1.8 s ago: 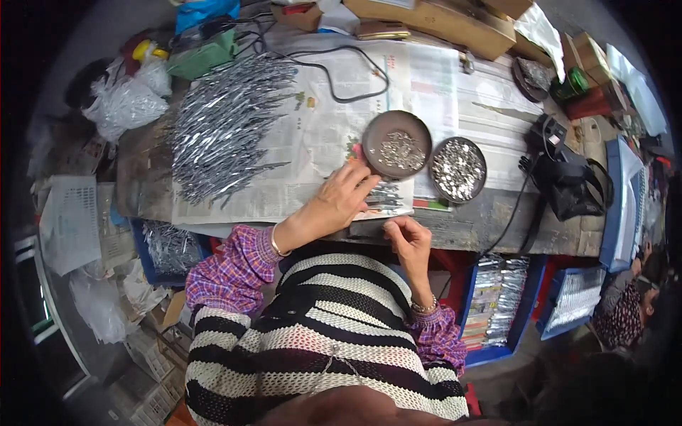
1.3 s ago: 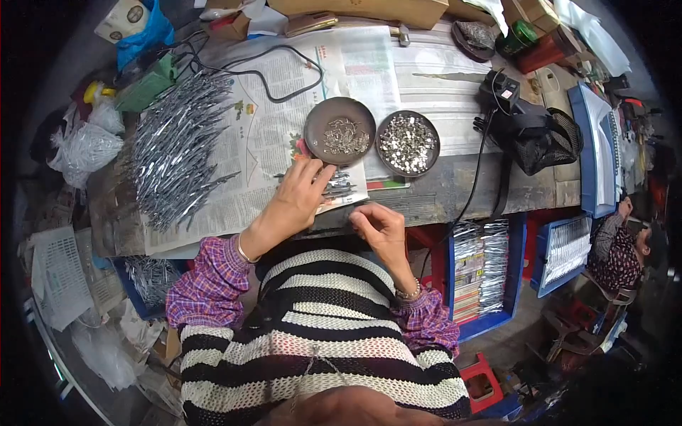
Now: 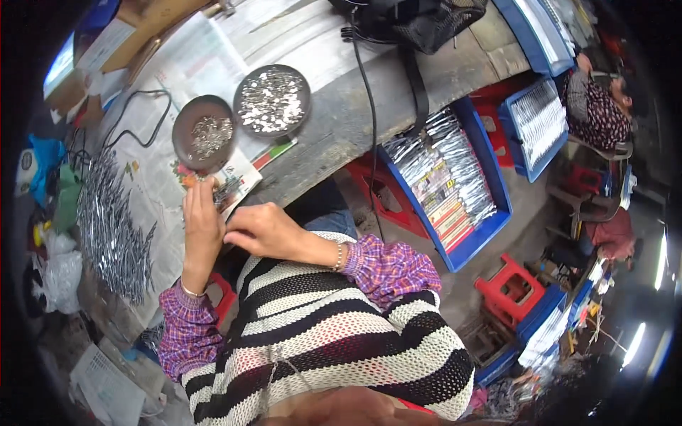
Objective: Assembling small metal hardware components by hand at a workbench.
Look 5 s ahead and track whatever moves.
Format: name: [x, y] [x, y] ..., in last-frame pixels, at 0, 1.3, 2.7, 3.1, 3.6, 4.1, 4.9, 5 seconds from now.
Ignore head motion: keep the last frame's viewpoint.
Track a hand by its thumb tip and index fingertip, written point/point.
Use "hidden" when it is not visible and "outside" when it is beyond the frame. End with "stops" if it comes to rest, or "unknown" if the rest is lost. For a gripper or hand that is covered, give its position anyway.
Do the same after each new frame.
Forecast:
bundle of slim metal pieces: [224, 189] [161, 211] [177, 191] [251, 155] [438, 188] [431, 181] [426, 177] [425, 173]
left hand: [217, 203]/[213, 179] [189, 205]/[169, 186] [159, 213]/[139, 182] [157, 229]/[140, 201] [199, 236]/[192, 219] stops
right hand: [230, 240]/[234, 232] [210, 229]/[180, 175] [190, 216]/[171, 177] [261, 194]/[240, 134] [432, 195]/[440, 181] [423, 183]/[432, 182] [426, 190]/[426, 189] [436, 184]/[435, 185]

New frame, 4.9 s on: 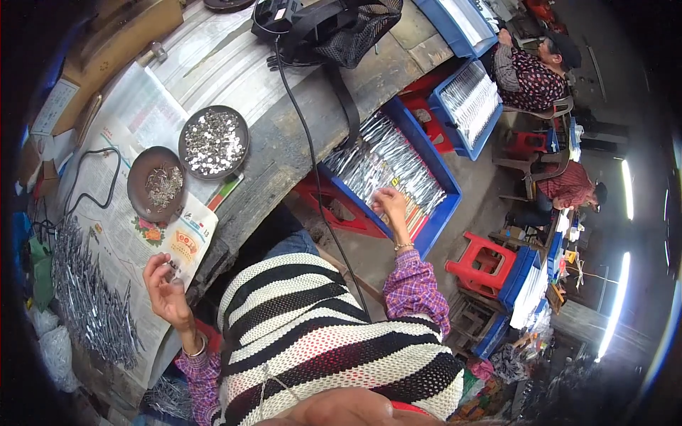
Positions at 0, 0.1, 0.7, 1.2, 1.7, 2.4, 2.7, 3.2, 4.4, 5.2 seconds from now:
left hand: [176, 281]/[167, 266] [176, 281]/[167, 266] [174, 281]/[167, 267] [176, 279]/[168, 267] [176, 278]/[168, 266] [176, 278]/[169, 267] [176, 279]/[169, 268] [177, 278]/[171, 268] [146, 336]/[140, 331] [140, 321]/[140, 318]
right hand: [375, 193]/[375, 192] [383, 185]/[383, 186] [365, 179]/[370, 186] [382, 165]/[383, 152] [389, 165]/[383, 157] [398, 173]/[393, 162] [393, 176]/[389, 166] [379, 198]/[378, 191] [255, 265]/[240, 263] [236, 280]/[224, 277]

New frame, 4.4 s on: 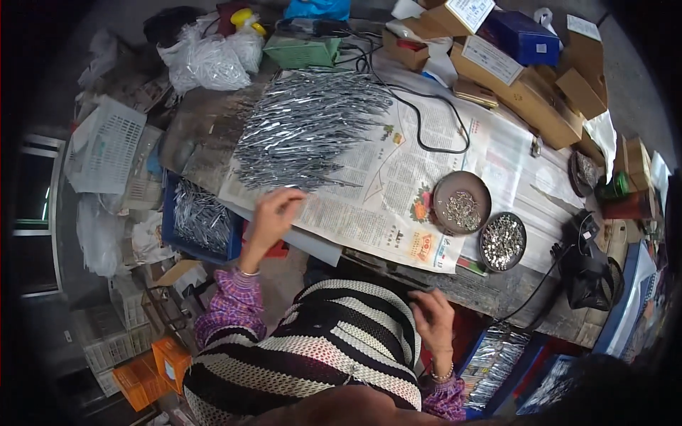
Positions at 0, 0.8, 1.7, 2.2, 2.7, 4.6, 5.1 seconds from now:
slim metal tweezer-like piece: hidden [312, 209] [431, 282] [430, 282] [438, 279] [427, 253] [426, 254]
left hand: [298, 206]/[303, 199] [307, 194]/[309, 193] [447, 210]/[459, 205] [451, 210]/[455, 206] [440, 233]/[442, 229] [422, 252]/[427, 252] [427, 257]/[428, 252]
right hand: [416, 307]/[415, 295] [397, 296]/[398, 285] [432, 282]/[423, 266] [435, 283]/[419, 272] [439, 282]/[432, 267] [497, 280]/[505, 267] [493, 273]/[500, 265]

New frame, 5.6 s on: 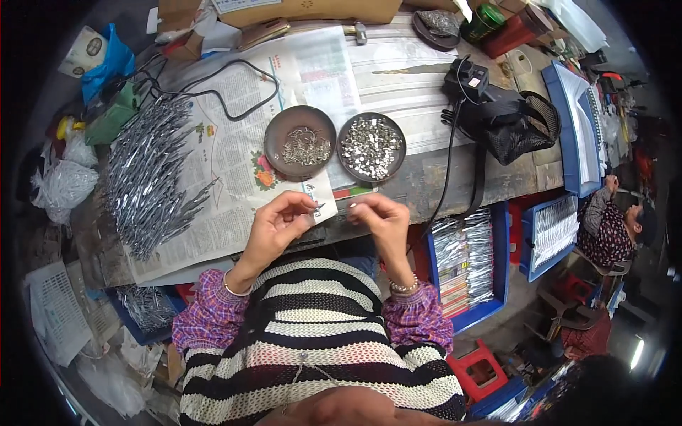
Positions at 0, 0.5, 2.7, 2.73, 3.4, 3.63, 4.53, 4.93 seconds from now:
small shiny metal cap: [353, 207] [325, 213] hidden hidden hidden hidden hidden hidden
right hand: [355, 205]/[352, 201] [327, 218]/[324, 218] [331, 217]/[330, 208] [331, 217]/[331, 210] [331, 218]/[326, 222] [327, 223]/[329, 218] stops

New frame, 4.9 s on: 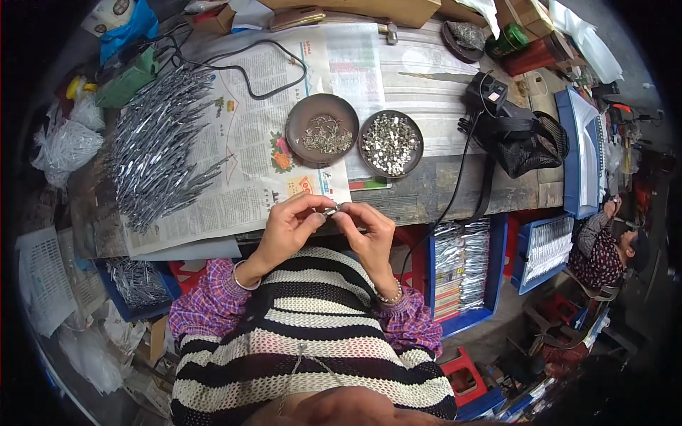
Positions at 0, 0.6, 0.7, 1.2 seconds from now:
slim metal tweezer-like piece: [328, 211] [303, 196] stops
left hand: [323, 217]/[331, 206] [294, 196]/[298, 185] [274, 184]/[277, 174] [214, 159]/[214, 154]
right hand: [339, 214]/[342, 209] [341, 217]/[340, 215] [342, 218]/[340, 215] [320, 217]/[320, 210]

